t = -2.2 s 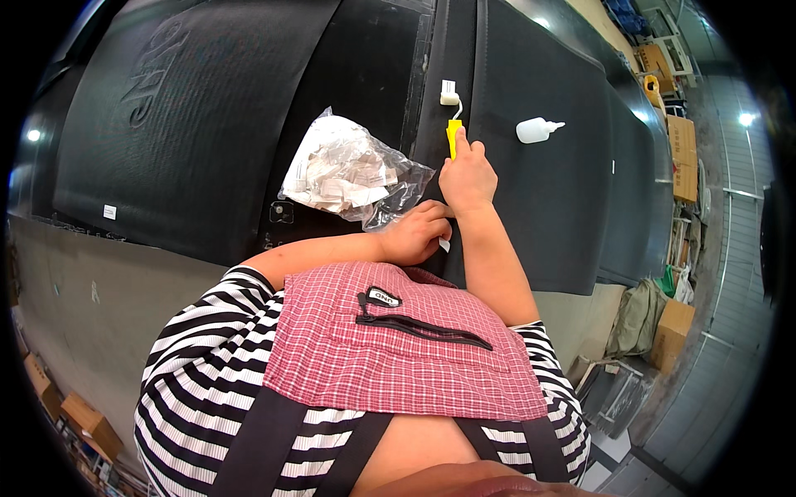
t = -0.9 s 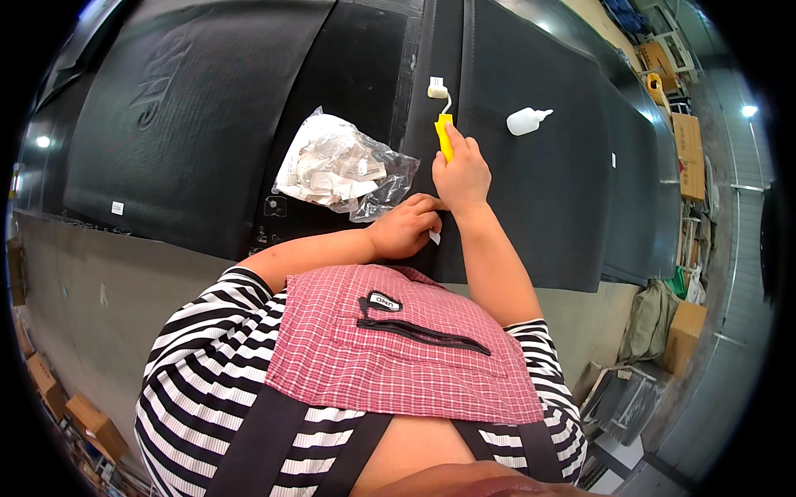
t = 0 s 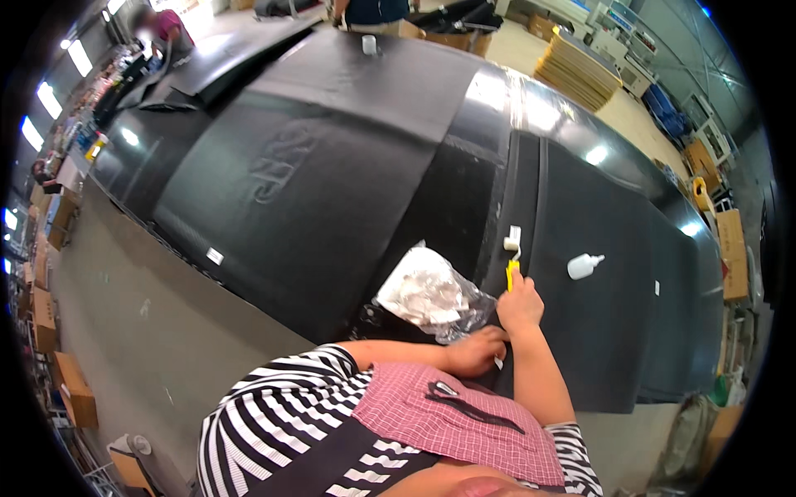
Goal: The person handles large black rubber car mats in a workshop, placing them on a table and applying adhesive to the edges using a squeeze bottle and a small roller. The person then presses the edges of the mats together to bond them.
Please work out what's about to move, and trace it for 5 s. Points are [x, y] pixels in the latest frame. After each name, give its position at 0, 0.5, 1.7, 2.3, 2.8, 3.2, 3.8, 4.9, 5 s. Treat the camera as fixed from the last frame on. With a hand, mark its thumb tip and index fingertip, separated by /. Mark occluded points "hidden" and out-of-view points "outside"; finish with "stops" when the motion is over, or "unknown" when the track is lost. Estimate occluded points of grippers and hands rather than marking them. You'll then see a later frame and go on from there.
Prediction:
small roller with yellow handle: [512, 267] [511, 265] [512, 262] [511, 261] [512, 260] [542, 290] [576, 330] [602, 302] [607, 299]
right hand: [507, 292]/[516, 269] [510, 288]/[519, 264] [510, 290]/[515, 262] [508, 288]/[514, 262] [510, 289]/[516, 264] [535, 316]/[550, 287] [564, 346]/[571, 334] [594, 301]/[604, 290] [575, 284]/[591, 270]

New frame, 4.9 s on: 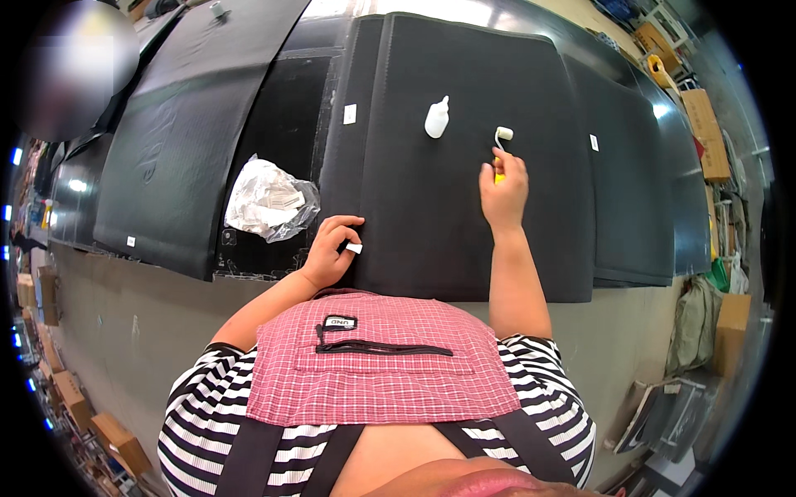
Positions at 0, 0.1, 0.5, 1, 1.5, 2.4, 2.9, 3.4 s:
white glue squeeze bottle: [437, 119] [437, 119] [436, 113] [411, 86] [431, 91] [426, 100] [443, 98] [437, 98]
right hand: [485, 168]/[498, 152] [452, 151]/[473, 132] [440, 118]/[445, 115] [412, 83]/[423, 86] [427, 87]/[428, 92] [423, 97]/[423, 100] [440, 94]/[439, 97] [433, 94]/[434, 99]

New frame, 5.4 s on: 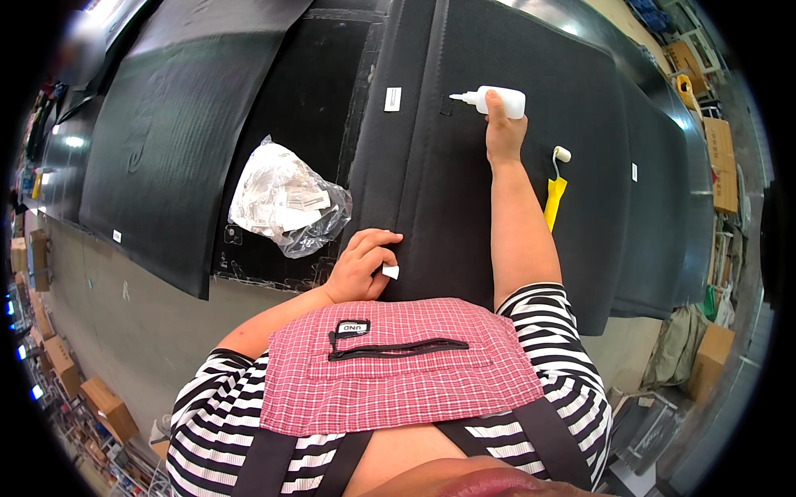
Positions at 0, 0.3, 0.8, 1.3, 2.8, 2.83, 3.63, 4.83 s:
white glue squeeze bottle: [498, 102] [489, 97] [491, 101] [490, 103] [550, 159] [547, 161] [543, 170] [543, 170]
small white label: [391, 271] [390, 272] [390, 271] [391, 272] [400, 253] [399, 253] [184, 186] [194, 206]
left hand: [385, 268]/[390, 263] [388, 268]/[390, 263] [389, 268]/[390, 263] [388, 269]/[390, 263] [397, 252]/[397, 252] [398, 252]/[398, 252] [182, 186]/[183, 185] [188, 209]/[187, 206]
right hand: [492, 94]/[485, 96] [479, 90]/[478, 94] [484, 94]/[480, 97] [481, 96]/[478, 98] [558, 155]/[537, 140] [558, 154]/[534, 143] [464, 220]/[473, 199] [464, 211]/[473, 193]

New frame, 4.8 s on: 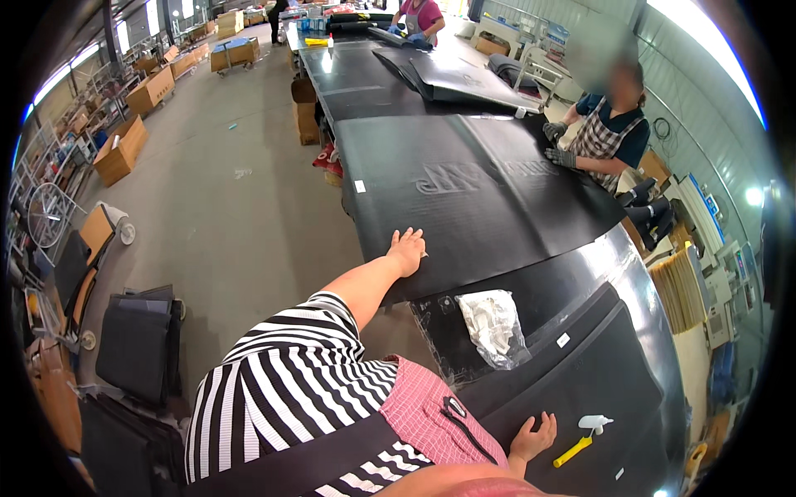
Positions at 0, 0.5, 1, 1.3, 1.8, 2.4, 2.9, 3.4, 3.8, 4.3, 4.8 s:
small white label: [425, 255] [422, 254] [427, 253] [425, 254] [427, 250] [436, 241] [471, 263] [561, 470] [527, 404] [518, 406] [505, 344]
left hand: [422, 251]/[421, 248] [418, 255]/[419, 253] [423, 252]/[424, 251] [423, 254]/[423, 253] [426, 251]/[425, 249] [436, 243]/[434, 241] [475, 271]/[480, 267] [520, 494]/[528, 492] [524, 406]/[526, 418] [511, 412]/[517, 423] [506, 357]/[507, 354]

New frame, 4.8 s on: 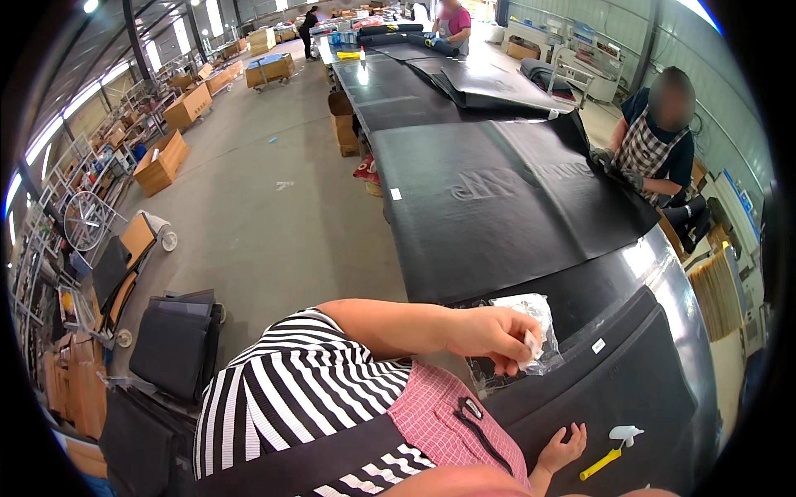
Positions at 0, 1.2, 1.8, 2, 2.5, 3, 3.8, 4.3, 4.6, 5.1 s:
small white label: [531, 343] [510, 348] [539, 344] [563, 322] [617, 353] [583, 416] [577, 423] [559, 426] stops
left hand: [532, 357]/[533, 354] [513, 361]/[509, 354] [541, 353]/[538, 347] [558, 326]/[561, 320] [608, 356]/[609, 349] [584, 410]/[579, 409] [564, 422]/[560, 421] [548, 426]/[544, 428] stops
right hand: [565, 432]/[575, 428] [567, 432]/[575, 429] [566, 430]/[574, 427] [565, 424]/[575, 419] [566, 431]/[574, 425] [584, 419]/[589, 414] [580, 421]/[587, 414] [562, 425]/[563, 426] [561, 423]/[566, 421] [563, 425]/[564, 427]

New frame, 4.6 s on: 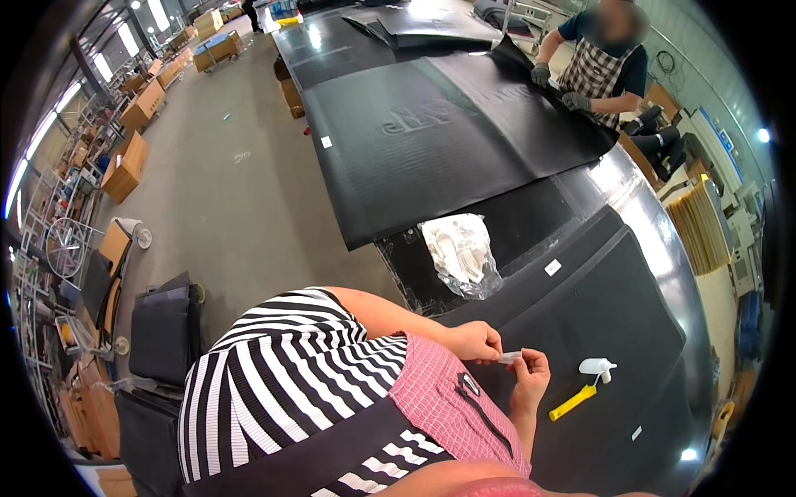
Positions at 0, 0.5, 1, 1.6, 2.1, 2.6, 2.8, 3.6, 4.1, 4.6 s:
small white label: [510, 357] [507, 361] [517, 361] [535, 349] [571, 301] [574, 294] [573, 295] [572, 284] [574, 297] [574, 297]
left hand: [497, 357]/[496, 359] [495, 359]/[492, 359] [496, 361]/[491, 362] [508, 348]/[509, 346] [548, 319]/[556, 315] [558, 312]/[568, 302] [559, 312]/[568, 303] [557, 304]/[560, 299] [496, 366]/[498, 358] [477, 376]/[480, 367]
right hand: [517, 355]/[522, 352] [518, 357]/[520, 360] [525, 360]/[527, 361] [542, 351]/[542, 351] [578, 301]/[579, 301] [577, 295]/[578, 296] [578, 296]/[579, 297] [582, 283]/[587, 284] [561, 394]/[564, 398] [567, 406]/[580, 411]

